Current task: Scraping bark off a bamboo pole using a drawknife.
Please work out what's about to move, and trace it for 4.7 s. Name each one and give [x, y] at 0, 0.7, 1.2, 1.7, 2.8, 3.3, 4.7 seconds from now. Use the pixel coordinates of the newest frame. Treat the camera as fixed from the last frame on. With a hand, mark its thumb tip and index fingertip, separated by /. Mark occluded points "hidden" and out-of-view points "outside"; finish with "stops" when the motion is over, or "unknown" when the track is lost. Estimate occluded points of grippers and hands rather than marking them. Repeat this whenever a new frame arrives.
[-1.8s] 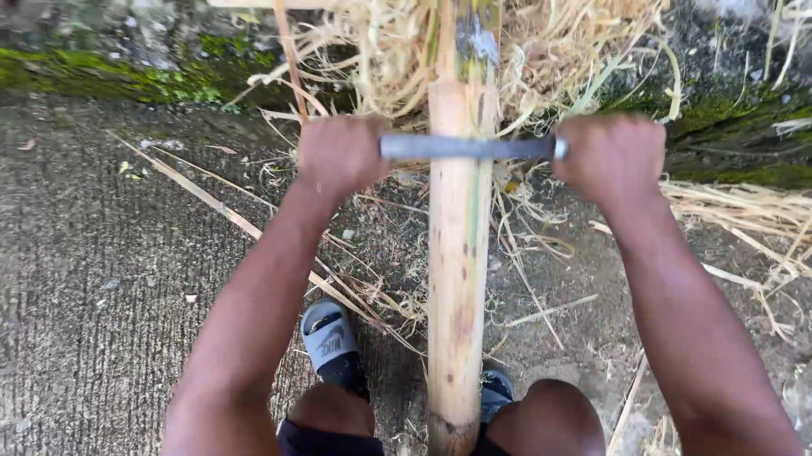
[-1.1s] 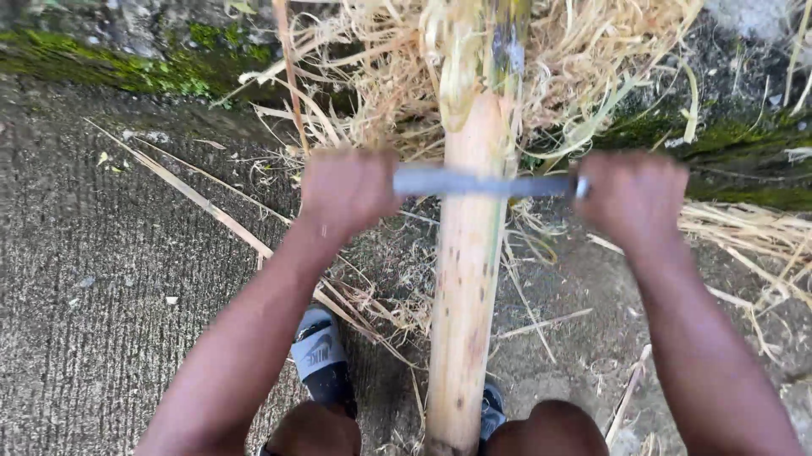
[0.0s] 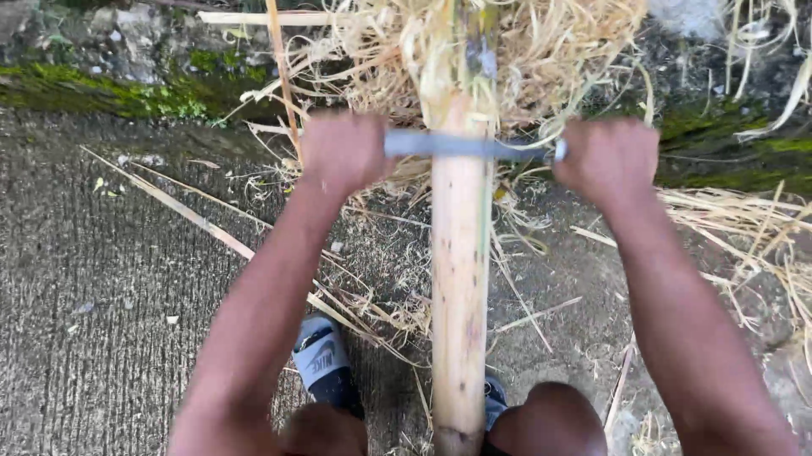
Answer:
two-handled steel drawknife: [472, 147] [474, 279] [486, 99] [476, 220] [497, 65] [466, 334] [455, 245]
left hand: [393, 153]/[378, 146] [398, 243]/[381, 250] [402, 93]/[384, 84] [398, 216]/[386, 212] [404, 44]/[387, 32] [408, 324]/[387, 314] [381, 233]/[371, 225]
right hand: [577, 142]/[583, 155] [553, 256]/[556, 267] [572, 93]/[585, 120] [559, 205]/[560, 215] [570, 95]/[583, 102] [539, 318]/[540, 319] [540, 250]/[541, 248]

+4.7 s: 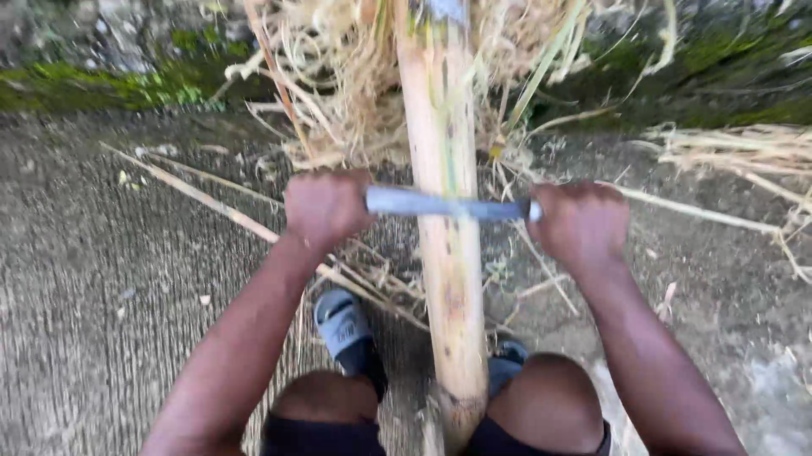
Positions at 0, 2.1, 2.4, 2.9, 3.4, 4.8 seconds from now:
two-handled steel drawknife: [449, 206] hidden [450, 80] [450, 192] [451, 135] [464, 266]
left hand: [372, 201]/[362, 194] [354, 54]/[341, 51] [348, 97]/[331, 94] [375, 194]/[354, 198] [372, 128]/[349, 129] [397, 249]/[368, 256]

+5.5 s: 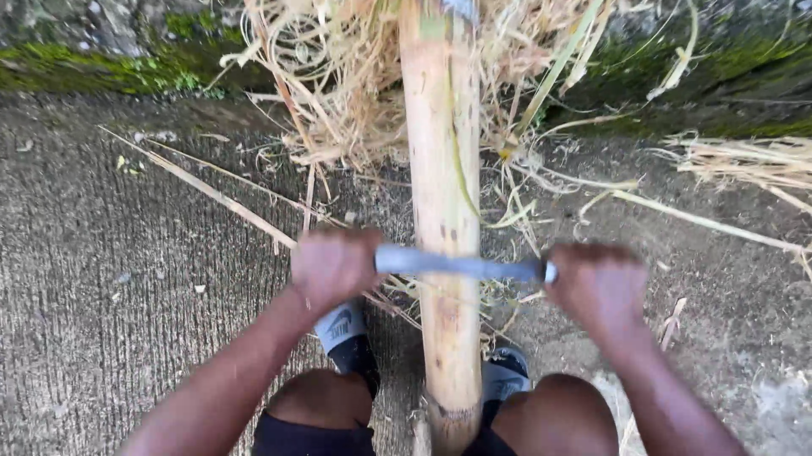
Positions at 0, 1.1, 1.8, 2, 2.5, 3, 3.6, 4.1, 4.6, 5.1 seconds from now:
two-handled steel drawknife: [462, 266] outside [463, 140] [468, 65] [466, 284] [465, 239] [454, 310] [443, 212] [450, 93] [453, 314]
right hand: [546, 250]/[559, 259] [568, 11]/outside [550, 137]/[556, 154] [562, 88]/[568, 111] [538, 278]/[538, 279] [544, 234]/[550, 245] [535, 289]/[543, 294] [539, 208]/[551, 224] [535, 105]/[560, 119] [528, 291]/[531, 296]

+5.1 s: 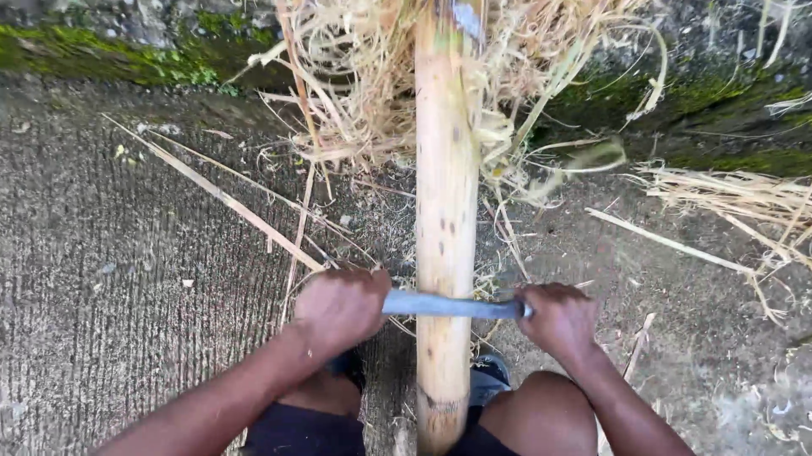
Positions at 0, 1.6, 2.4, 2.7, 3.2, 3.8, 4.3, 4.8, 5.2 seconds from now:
two-handled steel drawknife: [454, 307] [476, 72] outside [451, 149] [446, 286] [448, 243] [457, 6] [442, 302] [440, 288]
left hand: [382, 294]/[367, 289] [383, 59]/[366, 60] outside [377, 157]/[362, 148] [377, 285]/[365, 270] [376, 249]/[360, 243] [362, 29]/[347, 26] [368, 288]/[347, 295] [358, 269]/[351, 270]
right hand: [523, 288]/[526, 294] [562, 77]/[572, 86] [547, 12]/outside [545, 139]/[558, 150] [533, 248]/[548, 262] [525, 196]/[549, 204] [548, 24]/[570, 6] [510, 287]/[509, 286] [507, 278]/[510, 277]

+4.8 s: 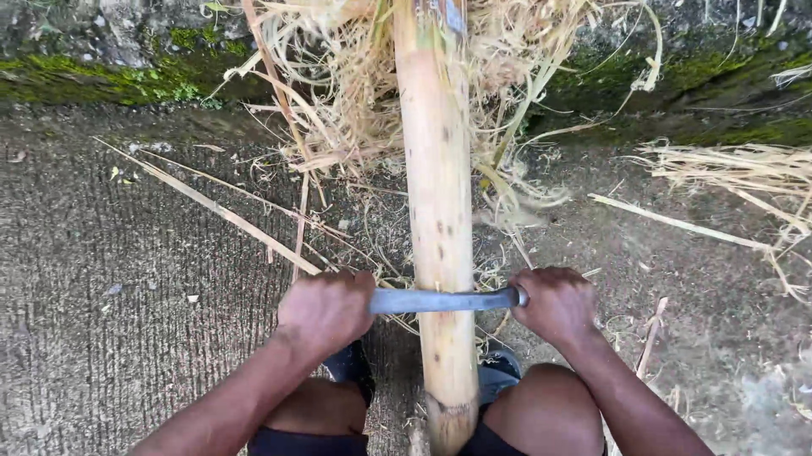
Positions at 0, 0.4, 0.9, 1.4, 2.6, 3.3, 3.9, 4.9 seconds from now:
two-handled steel drawknife: [447, 301] [444, 287] [448, 217] [449, 164] [454, 16] [459, 234] [460, 226] [470, 307]
left hand: [369, 292]/[347, 300] [357, 273]/[349, 274] [365, 221]/[353, 226] [355, 158]/[348, 163] outside [376, 211]/[359, 224] [380, 203]/[367, 207] [408, 295]/[388, 296]
right hand: [517, 281]/[516, 280] [514, 271]/[516, 270] [533, 218]/[534, 227] [541, 152]/[544, 172] [542, 42]/[544, 62] [524, 224]/[538, 236] [529, 211]/[539, 224] [516, 275]/[515, 281]

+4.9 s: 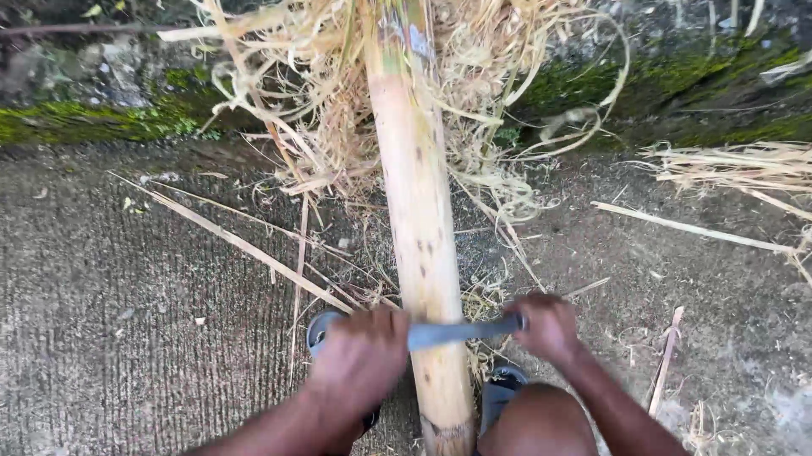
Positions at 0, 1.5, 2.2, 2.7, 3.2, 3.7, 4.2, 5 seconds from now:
two-handled steel drawknife: [462, 331] [435, 170] [433, 113] [458, 286] [454, 235] [428, 125] [442, 303] [435, 325]
left hand: [394, 321]/[374, 323] [364, 149]/[346, 156] [358, 69]/[352, 64] [401, 276]/[387, 279] [398, 222]/[380, 211] [336, 106]/[327, 116] [366, 300]/[348, 292] [360, 312]/[345, 312]
right hand: [511, 296]/[511, 302] [499, 193]/[501, 200] [485, 157]/[491, 155] [489, 279]/[483, 276] [486, 241]/[487, 242] [510, 162]/[508, 168] [524, 277]/[530, 287] [517, 300]/[526, 305]

